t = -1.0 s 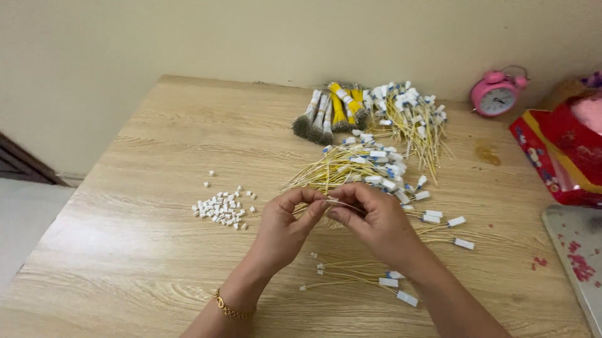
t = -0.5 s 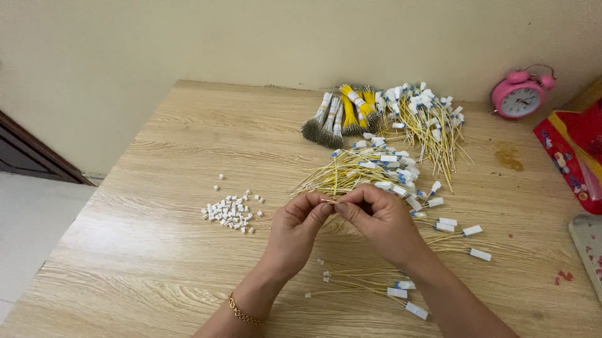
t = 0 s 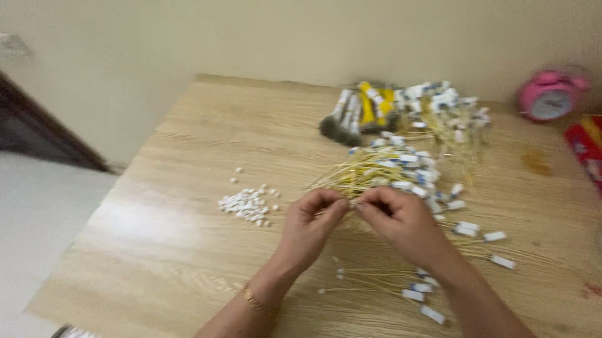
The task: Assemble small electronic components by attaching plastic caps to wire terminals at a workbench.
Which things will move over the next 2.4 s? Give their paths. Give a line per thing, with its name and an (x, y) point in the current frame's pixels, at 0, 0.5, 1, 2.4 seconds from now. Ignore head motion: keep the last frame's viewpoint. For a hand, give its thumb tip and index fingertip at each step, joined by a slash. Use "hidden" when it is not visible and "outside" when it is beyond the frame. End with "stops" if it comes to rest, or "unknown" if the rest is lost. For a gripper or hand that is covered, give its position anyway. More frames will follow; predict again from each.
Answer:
yellow wire with white connector: (357, 205) (369, 195) (371, 196) (365, 200)
small white plastic cap: (239, 170) hidden hidden (359, 197)
left hand: (341, 204)/(344, 202) (277, 166)/(276, 154) (241, 169)/(236, 167) (347, 199)/(354, 202)
right hand: (361, 209)/(359, 209) (373, 201)/(370, 200) (373, 201)/(370, 202) (365, 202)/(365, 204)

